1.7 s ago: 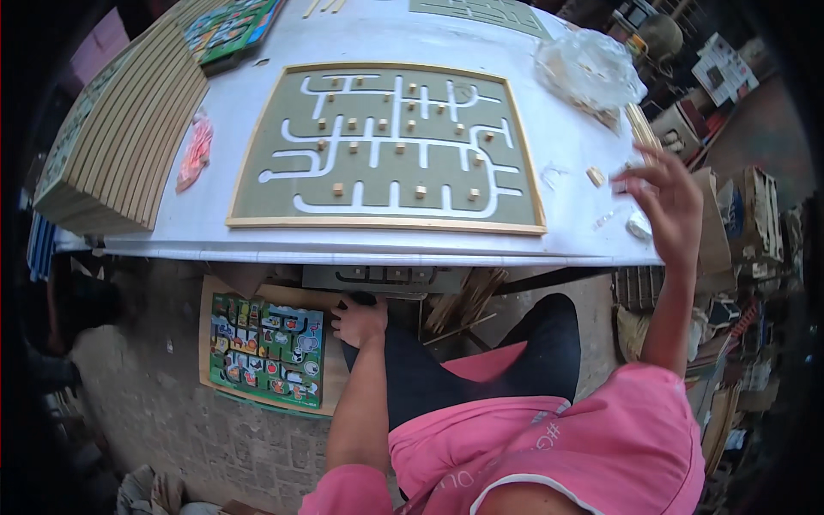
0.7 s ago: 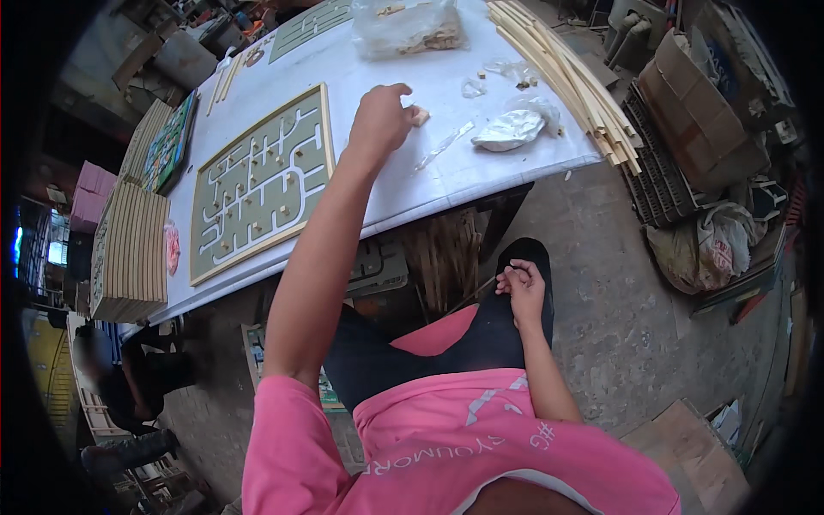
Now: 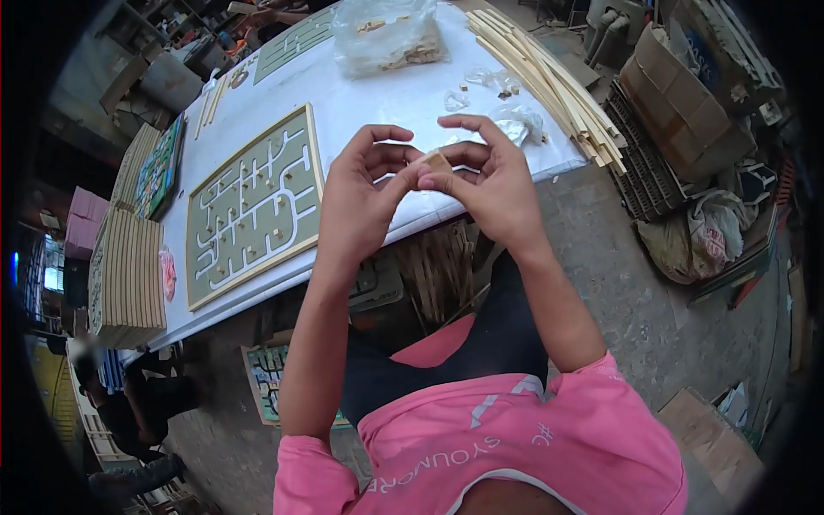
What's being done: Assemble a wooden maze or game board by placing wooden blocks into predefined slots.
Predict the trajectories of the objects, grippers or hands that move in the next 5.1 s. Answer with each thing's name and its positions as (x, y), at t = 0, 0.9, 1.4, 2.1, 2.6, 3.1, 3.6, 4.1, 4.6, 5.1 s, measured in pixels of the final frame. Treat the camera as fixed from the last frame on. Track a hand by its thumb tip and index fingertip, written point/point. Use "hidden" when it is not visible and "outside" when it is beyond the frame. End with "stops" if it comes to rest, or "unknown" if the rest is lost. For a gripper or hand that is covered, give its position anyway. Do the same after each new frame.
cluster of small wooden blocks: (434, 165) (407, 149) (402, 149) (395, 162) (391, 154) stops
small wooden cube: hidden hidden hidden (350, 126) (386, 206) (388, 223) (391, 227) (405, 246) (408, 252) (393, 266)
left hand: (423, 167)/(409, 138) (398, 156)/(396, 135) (387, 158)/(385, 136) (345, 126)/(350, 125) (372, 207)/(384, 196) (376, 225)/(385, 214) (380, 233)/(387, 218) (391, 251)/(405, 236) (387, 260)/(401, 242) (376, 276)/(387, 254)
right hand: (426, 177)/(438, 132) (420, 141)/(424, 120) (415, 137)/(418, 113) (407, 136)/(407, 112) (469, 154)/(449, 122) (476, 156)/(457, 132) (484, 165)/(460, 162) (437, 271)/(411, 238) (443, 287)/(406, 252) (424, 300)/(386, 269)

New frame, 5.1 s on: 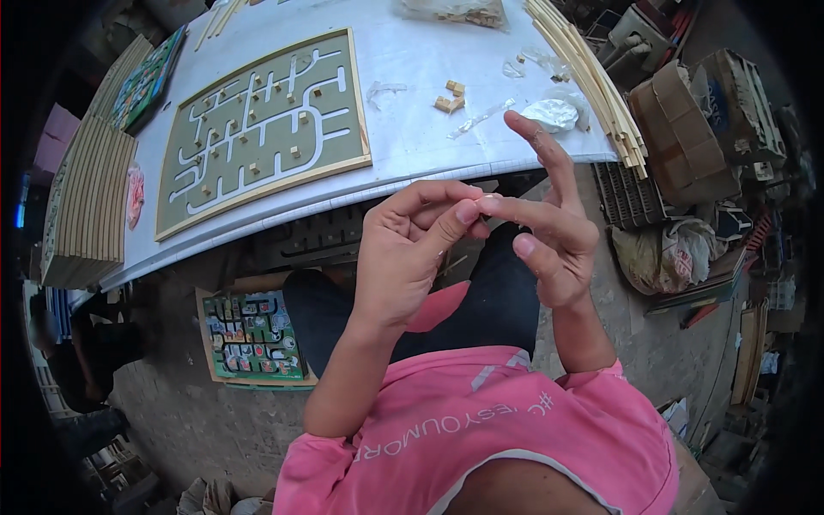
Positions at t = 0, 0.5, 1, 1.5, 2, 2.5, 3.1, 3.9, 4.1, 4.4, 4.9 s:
small wooden cube: (483, 202) (460, 214) (387, 226) (372, 270) (378, 281) (386, 250) (287, 66) stops
left hand: (465, 209)/(474, 190) (438, 223)/(449, 201) (359, 241)/(371, 212) (350, 289)/(344, 274) (366, 302)/(355, 293) (371, 306)/(347, 295) (324, 278)/(293, 289) stops
right hand: (520, 244)/(488, 202) (504, 248)/(468, 202) (435, 283)/(397, 242) (369, 277)/(360, 250) (381, 286)/(373, 265) (391, 261)/(398, 237) (305, 52)/(306, 37) (297, 59)/(286, 48) stops

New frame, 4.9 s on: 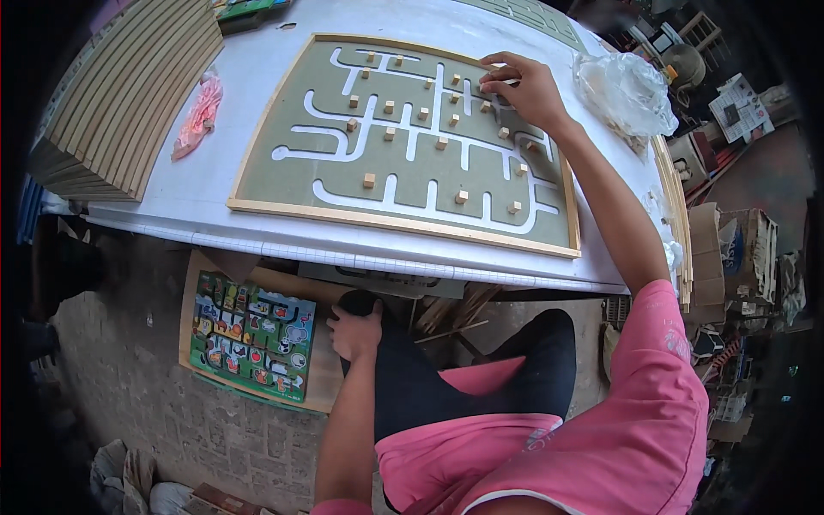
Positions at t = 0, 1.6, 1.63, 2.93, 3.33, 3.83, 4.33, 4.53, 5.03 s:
left hand: (379, 306)/(331, 307) (380, 305)/(331, 308) (380, 305)/(331, 308) (379, 305)/(330, 307) (379, 304)/(331, 307) (376, 304)/(327, 306) (372, 302)/(325, 306) (371, 301)/(322, 303) (356, 302)/(325, 302)
right hand: (488, 84)/(480, 64) (490, 81)/(482, 69) (490, 81)/(482, 69) (490, 79)/(482, 68) (490, 81)/(482, 70) (577, 92)/(574, 76) (640, 272)/(654, 245) (562, 343)/(576, 309) (502, 319)/(500, 311)

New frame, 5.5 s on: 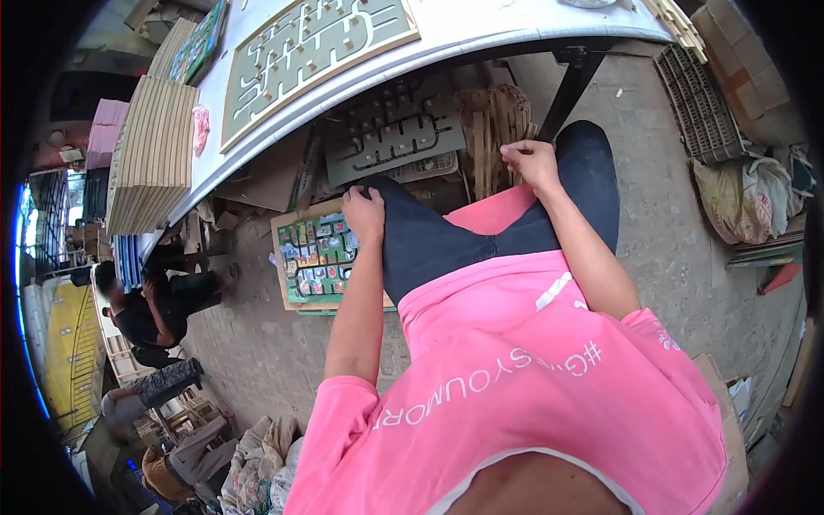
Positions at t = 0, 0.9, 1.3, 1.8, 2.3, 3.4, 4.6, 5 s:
left hand: (371, 189)/(361, 190) (378, 183)/(364, 180) (378, 182)/(364, 178) (380, 187)/(355, 189) (407, 171)/(381, 170) (449, 154)/(476, 145) (472, 153)/(491, 148) (468, 159)/(490, 160)
right hand: (502, 148)/(504, 151) (506, 145)/(510, 152) (513, 143)/(508, 147) (513, 133)/(530, 167) (515, 127)/(504, 145) (469, 158)/(473, 159) (472, 164)/(479, 145) (477, 178)/(479, 166)

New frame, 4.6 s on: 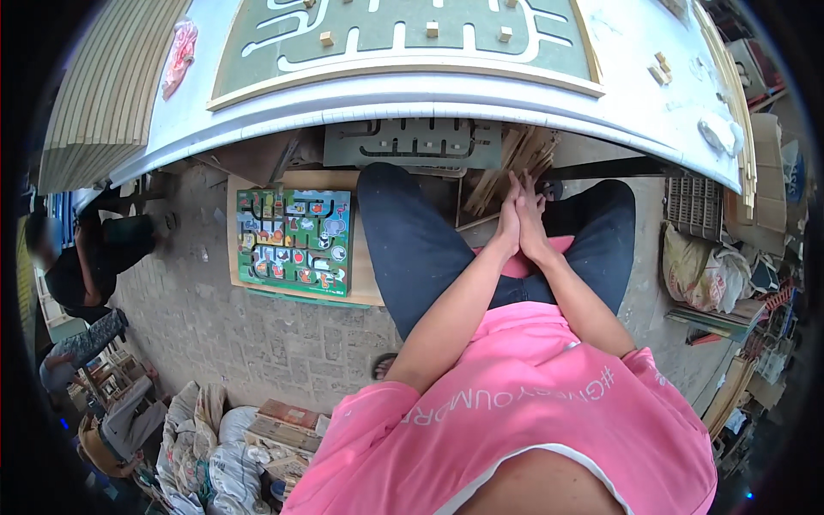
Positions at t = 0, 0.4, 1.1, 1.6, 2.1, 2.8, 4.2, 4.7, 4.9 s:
left hand: (509, 180)/(519, 173) (495, 179)/(509, 181) (519, 179)/(531, 182) (522, 186)/(527, 187) (515, 185)/(512, 175) (522, 194)/(523, 189) (508, 177)/(504, 183) (508, 181)/(508, 177) (486, 185)/(491, 182)
right hand: (516, 199)/(519, 174) (518, 218)/(511, 196) (536, 171)/(522, 188) (538, 165)/(529, 186) (533, 159)/(511, 185) (545, 151)/(518, 181) (545, 162)/(509, 174) (525, 175)/(507, 172) (505, 181)/(487, 180)

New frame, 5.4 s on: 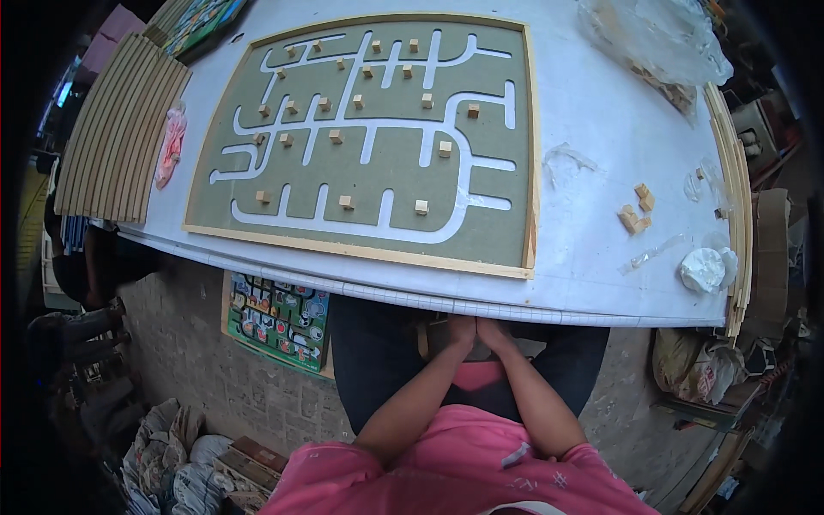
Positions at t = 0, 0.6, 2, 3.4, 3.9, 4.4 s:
cluster of small wooden blocks: (636, 211) (636, 211) (636, 211) (668, 206) hidden hidden
small wooden cube: hidden hidden hidden hidden (694, 217) (711, 233)
left hand: (471, 302)/(465, 296) (462, 306)/(458, 300) (487, 298)/(501, 304) (678, 230)/(681, 201) (691, 221)/(691, 207) (703, 238)/(705, 227)
right hand: (473, 305)/(476, 294) (472, 322)/(477, 306) (504, 387)/(500, 357) (686, 201)/(672, 198) (700, 210)/(688, 201) (714, 230)/(698, 221)

